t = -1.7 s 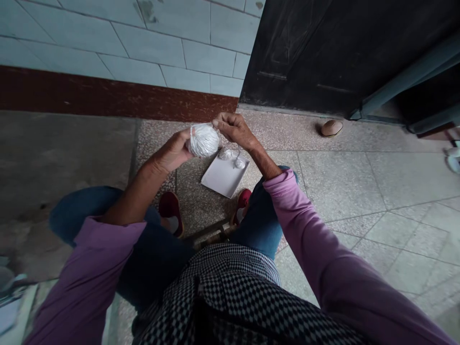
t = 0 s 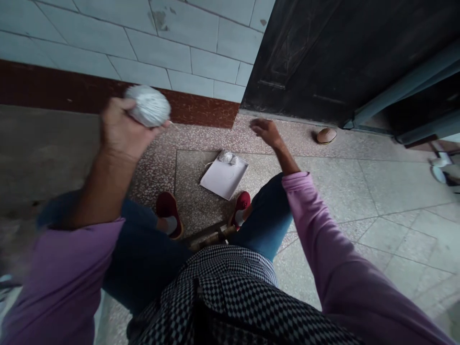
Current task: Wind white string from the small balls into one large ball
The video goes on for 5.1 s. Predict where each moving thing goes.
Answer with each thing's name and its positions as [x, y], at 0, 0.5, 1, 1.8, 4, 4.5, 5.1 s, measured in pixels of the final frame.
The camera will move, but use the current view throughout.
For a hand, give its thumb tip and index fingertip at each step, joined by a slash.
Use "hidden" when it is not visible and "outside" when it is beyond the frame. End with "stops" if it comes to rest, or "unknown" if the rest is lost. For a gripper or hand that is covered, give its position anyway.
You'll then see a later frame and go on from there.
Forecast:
large white string ball: [148, 105] [199, 121] [193, 121] [216, 143] hidden [36, 87] [197, 117]
left hand: [145, 102]/[146, 98] [204, 121]/[195, 112] [204, 123]/[191, 114] [216, 139]/[217, 137] unknown
right hand: [249, 129]/[248, 128] [194, 138]/[201, 135] [197, 147]/[203, 148] [205, 118]/[222, 133] [271, 131]/[277, 139] [268, 137]/[265, 135] [191, 135]/[202, 145]

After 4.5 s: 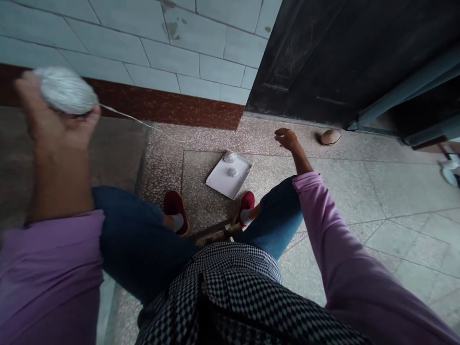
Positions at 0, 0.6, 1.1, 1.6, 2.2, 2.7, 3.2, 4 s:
large white string ball: [66, 91] [205, 117] [217, 145] [215, 130] [215, 138] [222, 146] [211, 127] hidden
left hand: [63, 57]/[75, 67] [207, 107]/[202, 112] [223, 140]/[218, 138] [214, 125]/[214, 126] [224, 141]/[215, 132] [228, 145]/[221, 145] [213, 121]/[212, 122] unknown
right hand: [272, 137]/[268, 135] [198, 135]/[208, 144] [216, 123]/[227, 139] [209, 128]/[222, 141] [215, 124]/[227, 140] [214, 118]/[233, 134] [206, 126]/[219, 142] [208, 132]/[229, 143]

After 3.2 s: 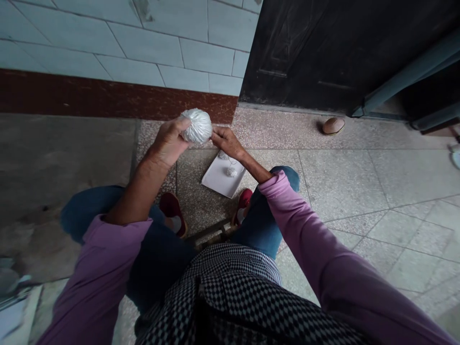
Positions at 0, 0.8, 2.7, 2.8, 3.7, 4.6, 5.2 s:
large white string ball: [196, 127] hidden hidden hidden [180, 96] [199, 126] [132, 64]
right hand: [193, 125]/[209, 141] [193, 133]/[218, 144] [274, 136]/[283, 139] [269, 136]/[271, 138] [185, 114]/[197, 127] [198, 113]/[215, 121] [202, 94]/[219, 113]

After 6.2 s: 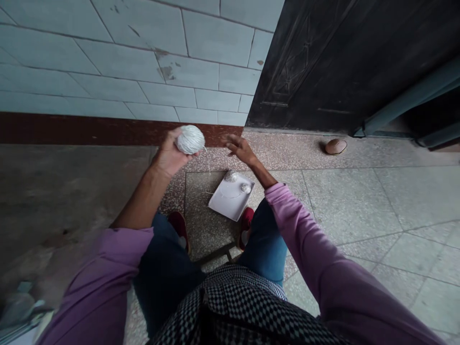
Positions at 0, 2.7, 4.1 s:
left hand: [183, 127]/[187, 129] [188, 134]/[191, 136] [203, 153]/[189, 139]
right hand: [222, 145]/[218, 140] [197, 154]/[206, 164] [195, 166]/[204, 174]

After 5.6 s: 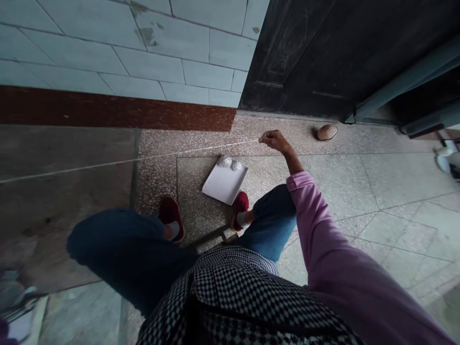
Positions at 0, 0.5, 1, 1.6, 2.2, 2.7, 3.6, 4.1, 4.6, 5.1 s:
large white string ball: hidden hidden [164, 123] [195, 138] [195, 145] [204, 144] [198, 142] [208, 153] [188, 131] [197, 140]

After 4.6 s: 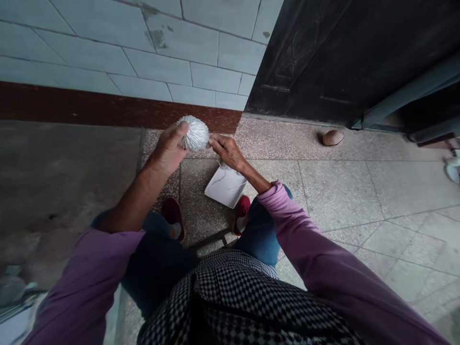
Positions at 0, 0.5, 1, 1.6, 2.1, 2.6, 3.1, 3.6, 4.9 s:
large white string ball: [194, 134] [203, 144] [193, 142] [205, 144] [188, 134] [203, 154] [194, 144] [199, 149] [202, 168]
left hand: [193, 121]/[195, 126] [207, 139]/[203, 137] [205, 141]/[194, 134] [205, 137]/[206, 137] [197, 122]/[184, 126] [211, 149]/[202, 146] [205, 151]/[195, 138] [207, 156]/[201, 143] [205, 166]/[206, 164]
right hand: [205, 138]/[208, 150] [208, 150]/[215, 156] [191, 141]/[207, 152] [199, 120]/[216, 139] [193, 156]/[201, 165] [197, 143]/[220, 150] [195, 143]/[218, 152] [218, 117]/[224, 139] [201, 151]/[216, 162]

